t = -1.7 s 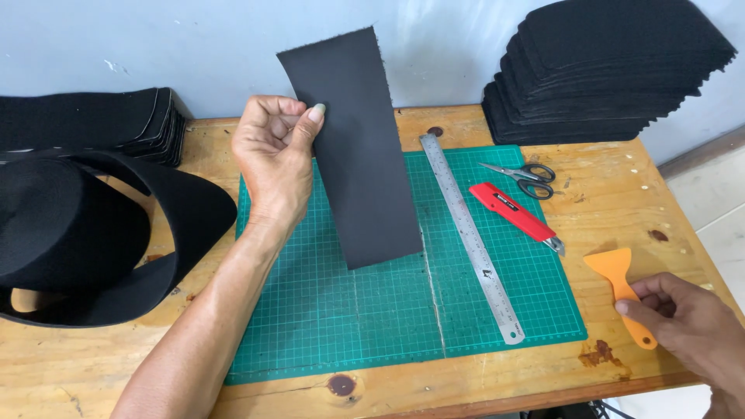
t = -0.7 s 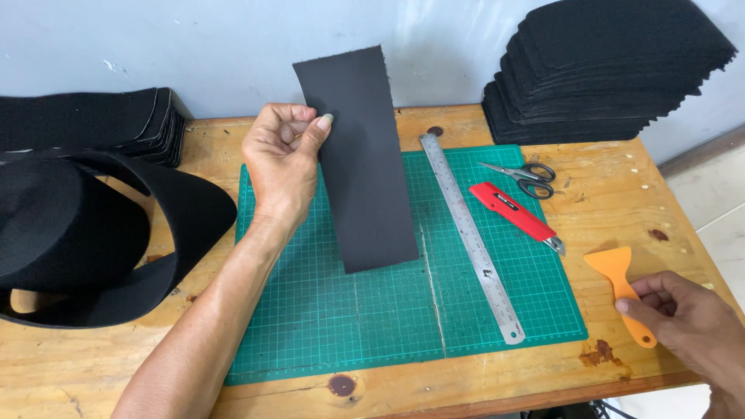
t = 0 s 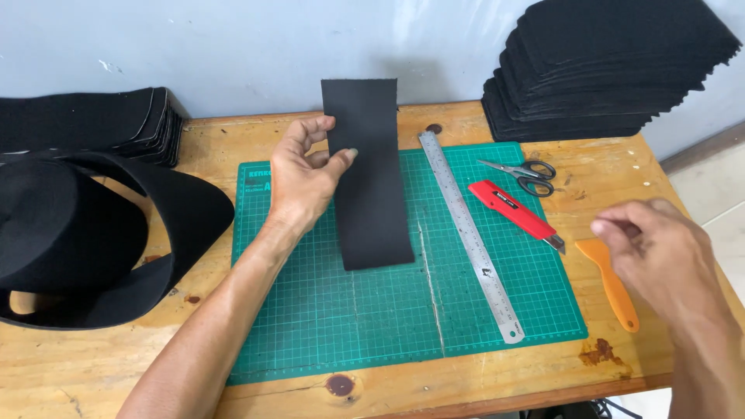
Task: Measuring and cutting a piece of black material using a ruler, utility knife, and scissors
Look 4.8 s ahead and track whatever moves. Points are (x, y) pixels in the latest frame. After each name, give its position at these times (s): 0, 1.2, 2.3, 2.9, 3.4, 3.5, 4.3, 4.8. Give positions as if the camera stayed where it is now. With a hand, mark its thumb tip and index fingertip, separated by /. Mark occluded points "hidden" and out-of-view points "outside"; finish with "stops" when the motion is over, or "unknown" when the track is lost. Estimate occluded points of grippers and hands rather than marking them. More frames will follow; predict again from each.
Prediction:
black rectangular strip of material: (369, 175) (382, 153) (369, 139) (374, 144) (377, 147) (377, 147) (386, 156) (395, 161)
black-handled scissors: (521, 173) (519, 177) (449, 217) (454, 221) (456, 217) (458, 217) (459, 217) (461, 211)
left hand: (350, 151)/(333, 128) (383, 157)/(378, 142) (393, 169)/(379, 112) (398, 174)/(384, 119) (399, 175)/(386, 121) (399, 176)/(386, 121) (407, 188)/(398, 135) (414, 197)/(406, 137)
right hand: (601, 227)/(600, 221) (519, 201)/(519, 199) (432, 247)/(439, 258) (434, 250)/(442, 262) (436, 242)/(448, 261) stops

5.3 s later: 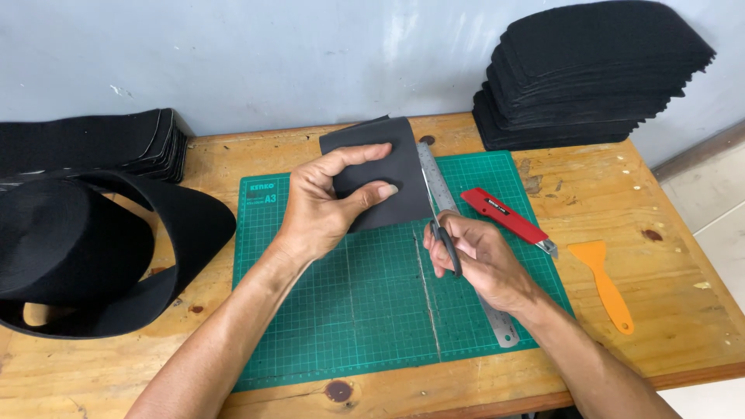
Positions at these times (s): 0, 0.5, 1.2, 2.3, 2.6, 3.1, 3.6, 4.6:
black rectangular strip of material: (380, 171) (381, 173) (385, 171) (389, 183) (372, 165) (378, 171) (380, 172) (390, 184)
black-handled scissors: (436, 222) (441, 220) (449, 213) (451, 217) (452, 215) (443, 226) (441, 226) (444, 219)
left hand: (393, 188)/(385, 145) (397, 195)/(389, 148) (382, 180)/(380, 147) (398, 201)/(388, 148) (381, 178)/(374, 142) (386, 184)/(377, 143) (384, 182)/(374, 143) (397, 197)/(390, 156)
right hand: (424, 250)/(435, 270) (429, 247)/(439, 270) (445, 236)/(442, 258) (443, 240)/(445, 264) (449, 236)/(443, 252) (432, 250)/(440, 271) (430, 251)/(439, 272) (431, 245)/(443, 268)

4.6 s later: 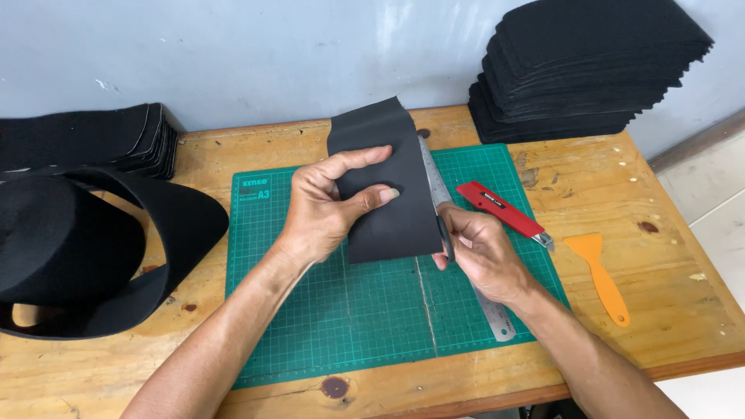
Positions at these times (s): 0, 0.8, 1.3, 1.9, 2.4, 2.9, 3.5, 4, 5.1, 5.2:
black rectangular strip of material: (384, 178) (387, 183) (389, 181) (391, 187) (384, 178) (384, 183) (385, 176) (391, 205) (392, 193) (392, 193)
left hand: (391, 191)/(384, 150) (394, 196)/(387, 154) (390, 190)/(389, 159) (396, 200)/(393, 159) (390, 191)/(392, 161) (395, 196)/(396, 162) (383, 184)/(378, 153) (393, 193)/(390, 160) (397, 203)/(396, 166) (398, 204)/(397, 168)

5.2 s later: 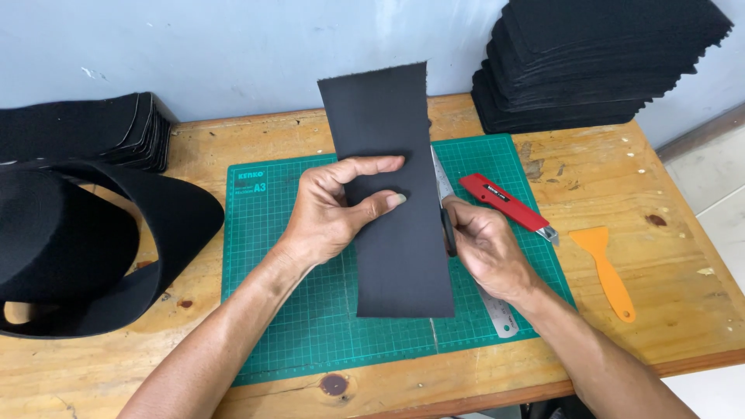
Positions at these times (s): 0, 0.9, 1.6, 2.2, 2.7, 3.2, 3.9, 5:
black rectangular strip of material: (392, 186) (390, 206) (393, 218) (397, 228) (401, 235) (393, 241) (397, 252) (402, 257)
left hand: (399, 198)/(397, 160) (391, 185)/(391, 155) (394, 190)/(391, 154) (398, 196)/(396, 160) (400, 201)/(398, 157) (391, 186)/(392, 157) (397, 198)/(400, 167) (399, 197)/(400, 166)

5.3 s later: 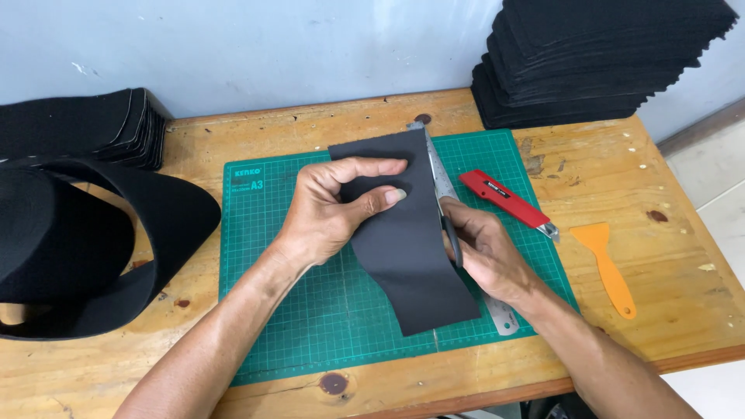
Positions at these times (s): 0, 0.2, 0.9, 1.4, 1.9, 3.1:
black rectangular strip of material: (400, 239) (404, 240) (407, 248) (407, 250) (405, 252) (380, 230)
left hand: (398, 196)/(398, 164) (402, 201)/(405, 168) (408, 208)/(409, 167) (408, 211)/(410, 172) (407, 210)/(409, 171) (383, 181)/(379, 155)
right hand: (427, 237)/(440, 252) (426, 232)/(441, 250) (430, 228)/(441, 246) (429, 224)/(442, 243) (425, 227)/(441, 247) (444, 212)/(437, 241)

